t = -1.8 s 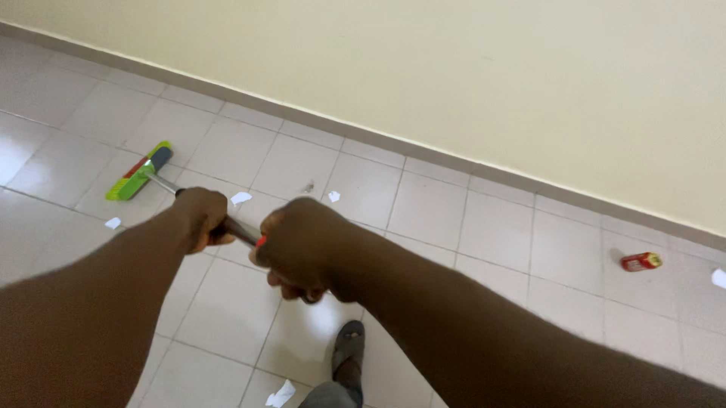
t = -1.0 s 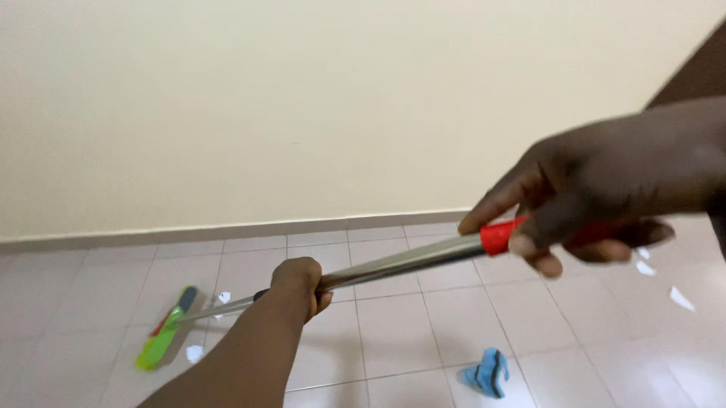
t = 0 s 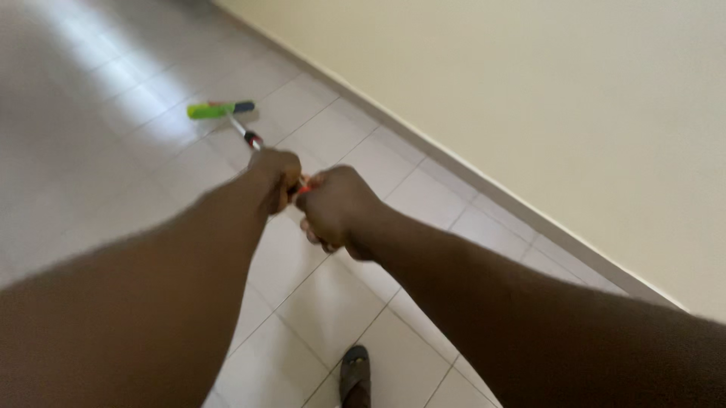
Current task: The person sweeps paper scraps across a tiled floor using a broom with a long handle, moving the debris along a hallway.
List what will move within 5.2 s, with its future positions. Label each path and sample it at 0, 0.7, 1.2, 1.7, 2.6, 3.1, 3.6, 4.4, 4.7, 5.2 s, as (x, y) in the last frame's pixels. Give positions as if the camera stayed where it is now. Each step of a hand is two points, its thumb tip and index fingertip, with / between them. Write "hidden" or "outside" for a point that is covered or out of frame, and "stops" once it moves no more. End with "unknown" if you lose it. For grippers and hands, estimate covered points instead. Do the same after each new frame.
green long-handled broom: (253, 139) (196, 137) (200, 126) (264, 107) (288, 85) (277, 82) (248, 78) (286, 92) (275, 94) (247, 102)
left hand: (288, 164)/(292, 169) (245, 171)/(248, 181) (256, 149)/(257, 160) (328, 119)/(330, 129) (327, 127)/(326, 135) (327, 127)/(332, 136) (298, 122)/(304, 131) (318, 133)/(321, 141) (305, 130)/(309, 138) (297, 134)/(301, 141)
right hand: (300, 205)/(297, 209) (239, 204)/(233, 210) (246, 151)/(272, 170) (374, 119)/(387, 131) (373, 157)/(363, 151) (339, 146)/(334, 146) (303, 135)/(307, 140) (329, 152)/(331, 156) (323, 145)/(323, 151) (326, 114)/(327, 118)

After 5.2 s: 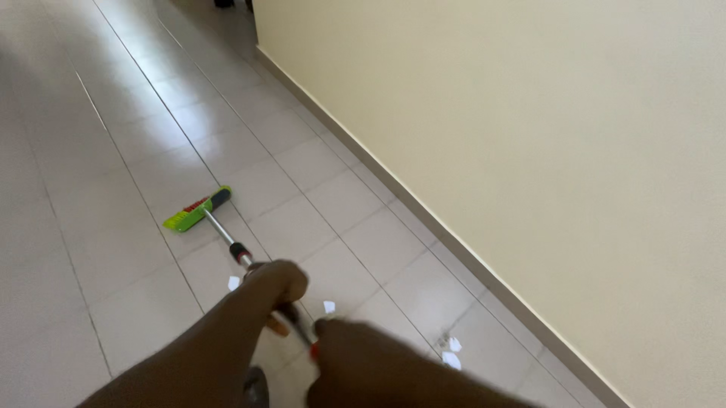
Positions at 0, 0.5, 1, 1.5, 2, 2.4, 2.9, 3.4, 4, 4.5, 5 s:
green long-handled broom: (239, 253) (225, 274) (266, 270) (241, 258) (317, 312) (275, 288) (264, 274) (282, 278) (318, 280) (299, 240) (293, 221)
left hand: (302, 269)/(305, 279) (290, 280)/(294, 291) (296, 300)/(299, 312) (296, 292)/(298, 304) (368, 269)/(375, 289) (321, 285)/(328, 302) (301, 290)/(304, 305) (311, 272)/(313, 284) (379, 266)/(378, 278) (336, 267)/(337, 279) (326, 263)/(325, 274)
right hand: (330, 344)/(332, 339) (264, 346)/(267, 352) outside outside outside outside (303, 400)/(312, 389) outside outside/(513, 399) (330, 338)/(324, 334) (315, 334)/(317, 345)

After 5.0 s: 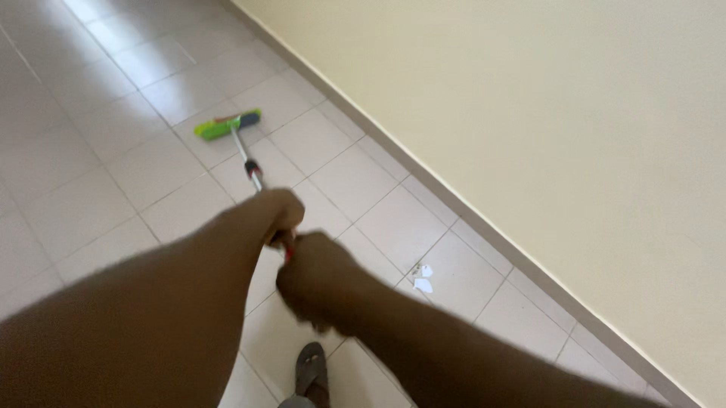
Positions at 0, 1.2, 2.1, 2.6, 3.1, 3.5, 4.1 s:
green long-handled broom: (253, 169) (267, 187) (223, 169) (320, 170) (261, 163) (264, 164) (223, 176)
left hand: (297, 211)/(298, 221) (345, 184)/(349, 196) (272, 211)/(279, 219) (349, 171)/(355, 182) (314, 182)/(317, 187) (297, 195)/(294, 205) (263, 211)/(257, 223)
right hand: (291, 277)/(295, 288) (438, 269)/(438, 229) (296, 241)/(289, 240) (555, 212)/(528, 179) (377, 245)/(368, 236) (320, 229)/(325, 235) (287, 240)/(292, 243)

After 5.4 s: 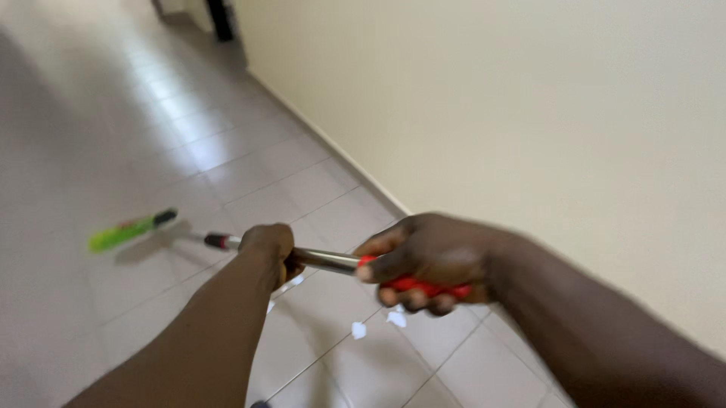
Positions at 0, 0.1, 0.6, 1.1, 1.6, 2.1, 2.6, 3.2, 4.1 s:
green long-handled broom: (219, 241) (209, 237) (211, 247) (165, 283) (102, 322) (103, 360) (246, 299) (210, 268) (291, 287)
left hand: (281, 240)/(288, 246) (278, 243)/(286, 248) (253, 294)/(256, 302) (204, 324)/(211, 321) (191, 350)/(197, 353) (174, 338)/(184, 366) (296, 248)/(302, 257) (236, 277)/(242, 287) (297, 251)/(300, 261)
right hand: (360, 270)/(360, 268) (326, 292)/(322, 287) (264, 341)/(261, 342) (204, 347)/(207, 354) (172, 394)/(200, 398) (252, 394)/(268, 400) (435, 262)/(411, 243) (329, 292)/(326, 296) (470, 244)/(466, 246)

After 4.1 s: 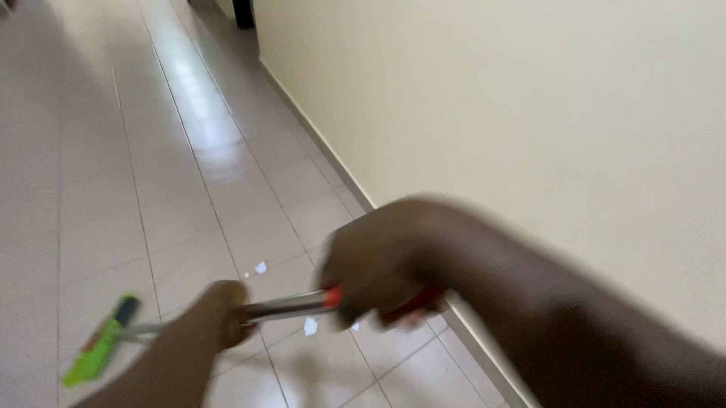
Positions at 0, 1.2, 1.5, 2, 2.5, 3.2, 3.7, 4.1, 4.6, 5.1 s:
green long-handled broom: (187, 325) (98, 323) (171, 304) (261, 303) (162, 312) (227, 256) (123, 243) (138, 240) (196, 222) (266, 235)
left hand: (241, 281)/(243, 292) (189, 310)/(190, 322) (263, 296)/(265, 305) (355, 292)/(356, 298) (234, 289)/(236, 297) (297, 252)/(297, 267) (192, 253)/(193, 261) (190, 260)/(193, 264) (244, 262)/(247, 270) (339, 242)/(345, 247)
right hand: (345, 324)/(354, 323) (222, 335)/(227, 332) (309, 306)/(319, 300) (489, 337)/(496, 327) (300, 305)/(307, 300) (384, 283)/(400, 283) (197, 275)/(206, 276) (189, 272)/(185, 278) (231, 274)/(223, 283) (310, 267)/(330, 279)

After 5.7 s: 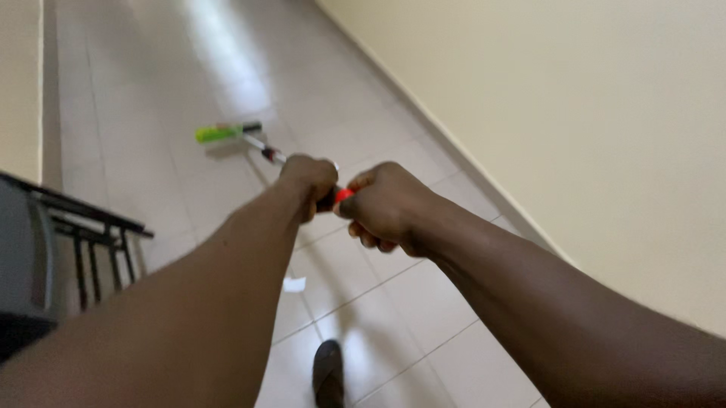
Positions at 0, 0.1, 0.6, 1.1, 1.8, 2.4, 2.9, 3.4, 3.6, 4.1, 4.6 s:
green long-handled broom: (271, 154) (259, 151) (271, 173) (294, 160) (342, 181) (289, 157) (292, 178) (303, 170) (320, 166) (320, 177) (275, 172)
left hand: (331, 169)/(334, 176) (319, 177)/(322, 184) (321, 190)/(325, 193) (344, 197)/(349, 200) (369, 194)/(374, 197) (332, 175)/(338, 177) (324, 213)/(328, 217) (329, 223)/(332, 227) (346, 214)/(348, 219) (342, 219)/(339, 220) (301, 204)/(296, 216)
right hand: (345, 210)/(344, 219) (324, 216)/(324, 219) (314, 217)/(307, 216) (326, 211)/(320, 214) (385, 208)/(386, 226) (331, 198)/(327, 208) (322, 238)/(314, 245) (364, 247)/(357, 250) (395, 249)/(395, 254) (410, 254)/(406, 248) (325, 228)/(317, 227)

